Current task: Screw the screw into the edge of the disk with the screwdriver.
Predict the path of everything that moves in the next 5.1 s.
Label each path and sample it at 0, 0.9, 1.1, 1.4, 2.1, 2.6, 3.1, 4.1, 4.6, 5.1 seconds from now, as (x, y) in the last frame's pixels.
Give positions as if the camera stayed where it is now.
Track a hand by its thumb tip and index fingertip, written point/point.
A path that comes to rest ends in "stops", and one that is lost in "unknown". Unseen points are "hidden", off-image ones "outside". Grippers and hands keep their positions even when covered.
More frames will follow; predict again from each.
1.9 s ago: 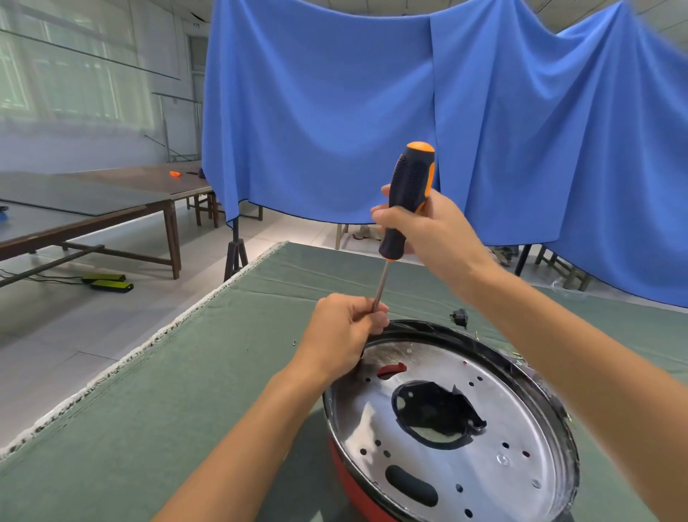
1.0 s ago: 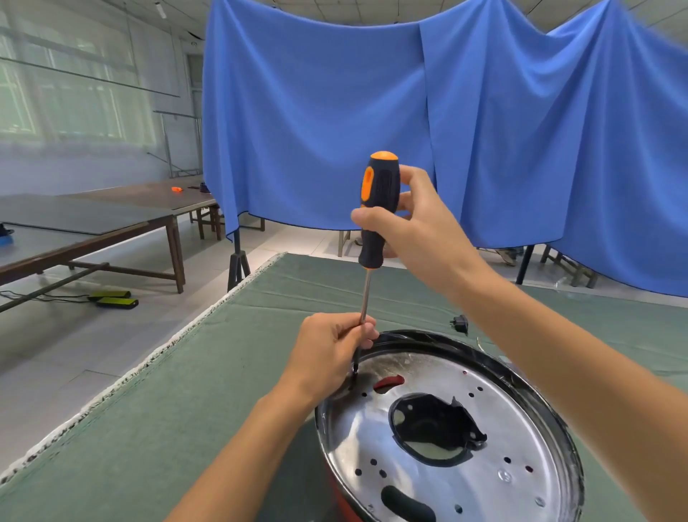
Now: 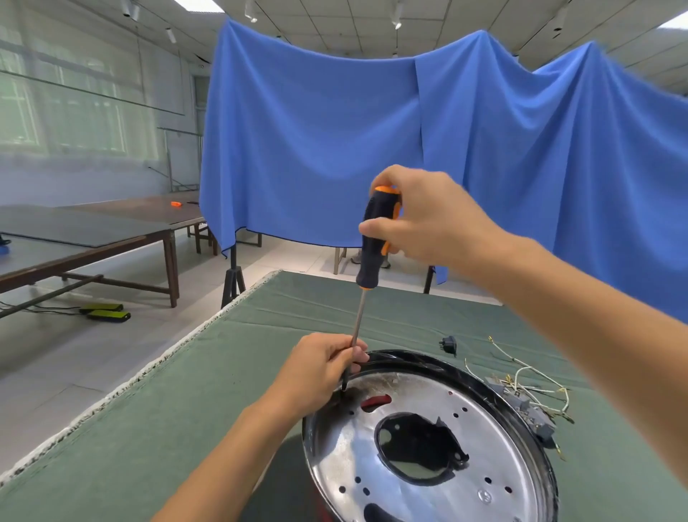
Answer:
black and orange screwdriver: (373, 256) (374, 268) (365, 264) (365, 266) (374, 265) (374, 266) (370, 259) (398, 307) (372, 358) (375, 356)
left hand: (353, 348)/(366, 351) (322, 384)/(354, 362) (322, 382)/(352, 363) (323, 383)/(353, 365) (322, 383)/(351, 366) (321, 382)/(351, 366) (359, 403)/(360, 379) (316, 365)/(332, 366) (288, 361)/(294, 351) (276, 365)/(278, 368)
right hand: (361, 220)/(371, 196) (368, 213)/(389, 218) (355, 231)/(359, 218) (344, 234)/(365, 214) (359, 240)/(373, 238) (371, 228)/(385, 212) (357, 241)/(374, 242) (378, 319)/(379, 298) (369, 363)/(355, 346) (371, 359)/(359, 346)

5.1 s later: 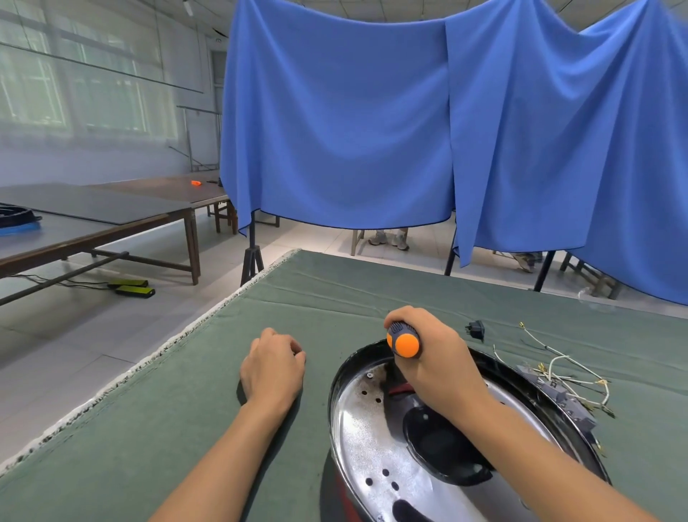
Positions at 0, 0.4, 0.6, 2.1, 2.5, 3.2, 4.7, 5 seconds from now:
black and orange screwdriver: (402, 339) (414, 326) (421, 319) (413, 323) (412, 322) (470, 315) (569, 318) (547, 281)
metal disk with red ring base: (451, 443) (451, 443) (451, 443) (451, 443) (451, 443) (451, 443) (467, 478) (508, 450)
small silver screw: (369, 375) (369, 375) (369, 375) (369, 375) (369, 375) (369, 375) (342, 465) (374, 478)
small silver screw: hidden hidden hidden (293, 342) (293, 340) (319, 324) (441, 294) (434, 227)
left hand: (296, 345)/(298, 347) (298, 332)/(303, 334) (309, 330)/(314, 336) (295, 344)/(308, 334) (293, 339)/(309, 331) (314, 325)/(331, 324) (409, 358)/(399, 358) (405, 321)/(409, 342)
right hand: (397, 342)/(384, 329) (399, 339)/(399, 321) (407, 322)/(413, 311) (423, 313)/(418, 312) (409, 307)/(415, 310) (427, 306)/(434, 314) (525, 301)/(530, 303) (499, 260)/(510, 253)

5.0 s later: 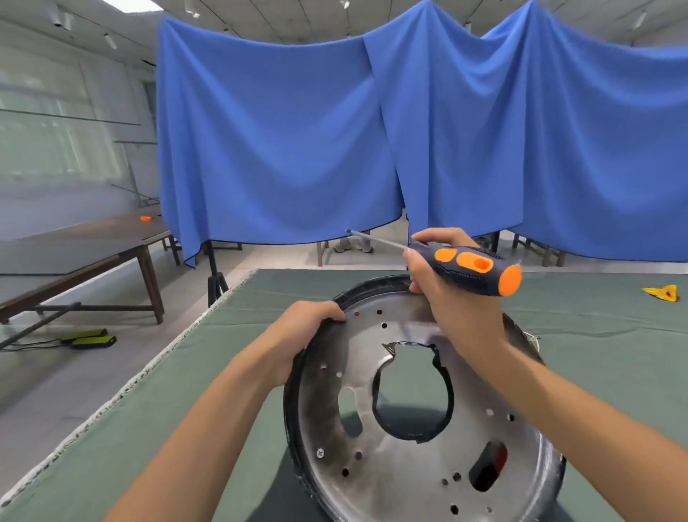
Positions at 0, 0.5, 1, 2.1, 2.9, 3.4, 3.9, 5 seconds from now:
black and orange screwdriver: (446, 262) (399, 276) (394, 281) (392, 242) (368, 246) (282, 219) (313, 215) (338, 231)
metal disk with red ring base: (421, 404) (404, 386) (398, 383) (356, 331) (358, 332) (367, 343) (404, 395) (391, 423)
small silver screw: (319, 453) (326, 461) (325, 458) (348, 403) (351, 404) (358, 416) (352, 465) (301, 479)
small silver screw: (351, 231) (305, 248) (290, 252) (273, 303) (264, 311) (267, 323) (307, 345) (321, 366)
left hand: (346, 318)/(351, 335) (320, 300)/(342, 318) (311, 302)/(334, 313) (276, 309)/(291, 308) (279, 308)/(293, 308) (288, 312)/(302, 317) (316, 330)/(324, 344) (347, 322)/(342, 319)
right hand: (408, 251)/(415, 243) (365, 265)/(373, 254) (357, 269)/(363, 258) (351, 245)/(355, 255) (327, 250)/(333, 266) (255, 254)/(272, 248) (293, 235)/(326, 236) (297, 241)/(343, 254)

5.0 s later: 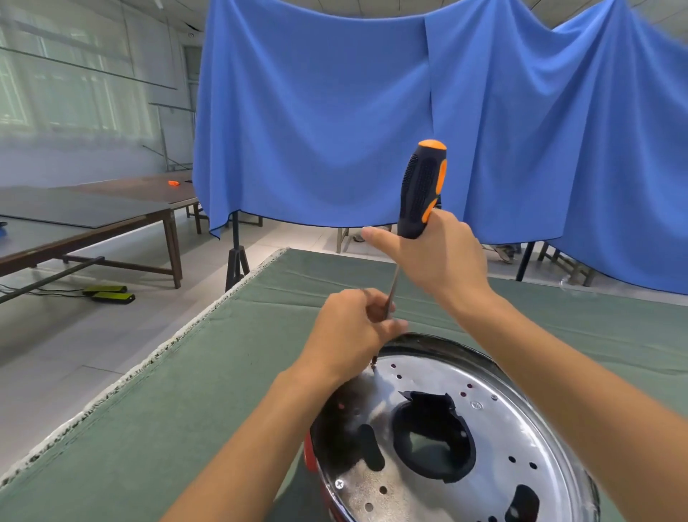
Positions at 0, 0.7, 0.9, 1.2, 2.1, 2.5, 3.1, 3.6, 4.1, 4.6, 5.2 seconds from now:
black and orange screwdriver: (414, 219) (387, 220) (401, 220) (396, 219) (406, 229) (405, 231) (406, 234) (396, 232) (400, 235) (387, 240) (389, 232)
left hand: (403, 320)/(396, 316) (380, 315)/(388, 313) (386, 320)/(394, 319) (381, 320)/(392, 333) (340, 338)/(367, 321) (342, 346)/(368, 332) (342, 343)/(368, 332) (342, 344)/(368, 333) (342, 344)/(368, 334) (342, 344)/(368, 334) (377, 376)/(384, 360)
right hand: (364, 224)/(416, 245) (359, 209)/(373, 194) (361, 207)/(401, 197) (380, 180)/(395, 137) (381, 173)/(417, 176) (390, 206)/(402, 201) (390, 199)/(410, 197) (371, 206)/(393, 197) (394, 170)/(420, 175) (387, 188)/(400, 173) (375, 211)/(394, 198)

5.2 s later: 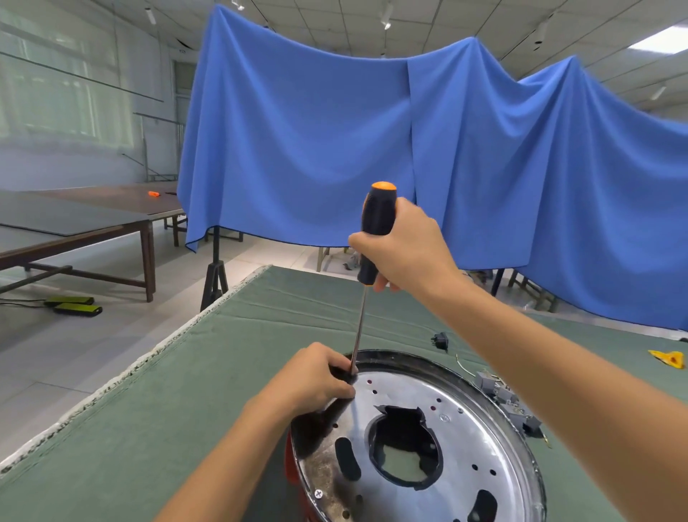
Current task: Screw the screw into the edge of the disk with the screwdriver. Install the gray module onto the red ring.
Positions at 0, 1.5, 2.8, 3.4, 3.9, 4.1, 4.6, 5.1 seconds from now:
black and orange screwdriver: (371, 258) (511, 402) stops
metal disk with red ring base: (413, 448) (362, 415) (390, 311) (382, 343) (369, 348) (365, 352) (356, 363) (362, 358)
left hand: (354, 389)/(361, 375) (285, 347)/(304, 353) (427, 295)/(394, 275) (311, 314)/(343, 320) (331, 324)/(275, 333) (366, 351)/(306, 350) (307, 329)/(293, 333) (322, 350)/(316, 346)
right hand: (359, 238)/(375, 227) (465, 392)/(456, 379) (426, 355)/(458, 327) (424, 368)/(440, 330) (392, 389)/(413, 366) (375, 382)/(391, 363) (371, 399)/(393, 377) (375, 392)/(389, 371)

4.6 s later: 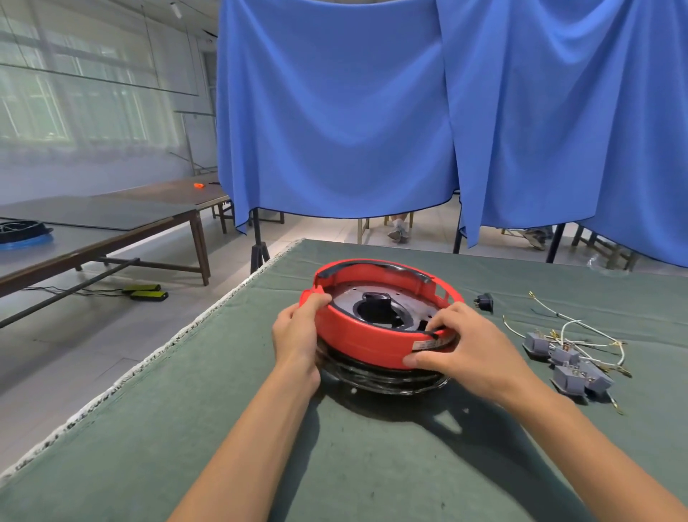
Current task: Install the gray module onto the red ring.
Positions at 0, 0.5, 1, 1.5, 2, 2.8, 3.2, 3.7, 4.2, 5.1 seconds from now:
metal disk with red ring base: (383, 326) (389, 321) (399, 327) (407, 317) (416, 311) stops
small gray module: (536, 343) (536, 343) (536, 343) (536, 340) (536, 336) (527, 303) (513, 314) (497, 324) (481, 318) (467, 313)
left hand: (331, 293)/(318, 299) (348, 315)/(342, 312) (398, 315)/(386, 338) (426, 305)/(412, 342) (434, 302)/(422, 333) (432, 306)/(424, 333) (432, 308)/(425, 334) (429, 304)/(425, 331) (397, 290)/(399, 310) (393, 255)/(401, 267)
right hand: (400, 362)/(424, 339) (405, 355)/(420, 333) (405, 351)/(418, 339) (529, 334)/(523, 321) (530, 337)/(528, 322) (538, 295)/(525, 294) (510, 310)/(491, 314) (493, 309)/(486, 319) (461, 320)/(467, 322) (456, 322)/(469, 316)

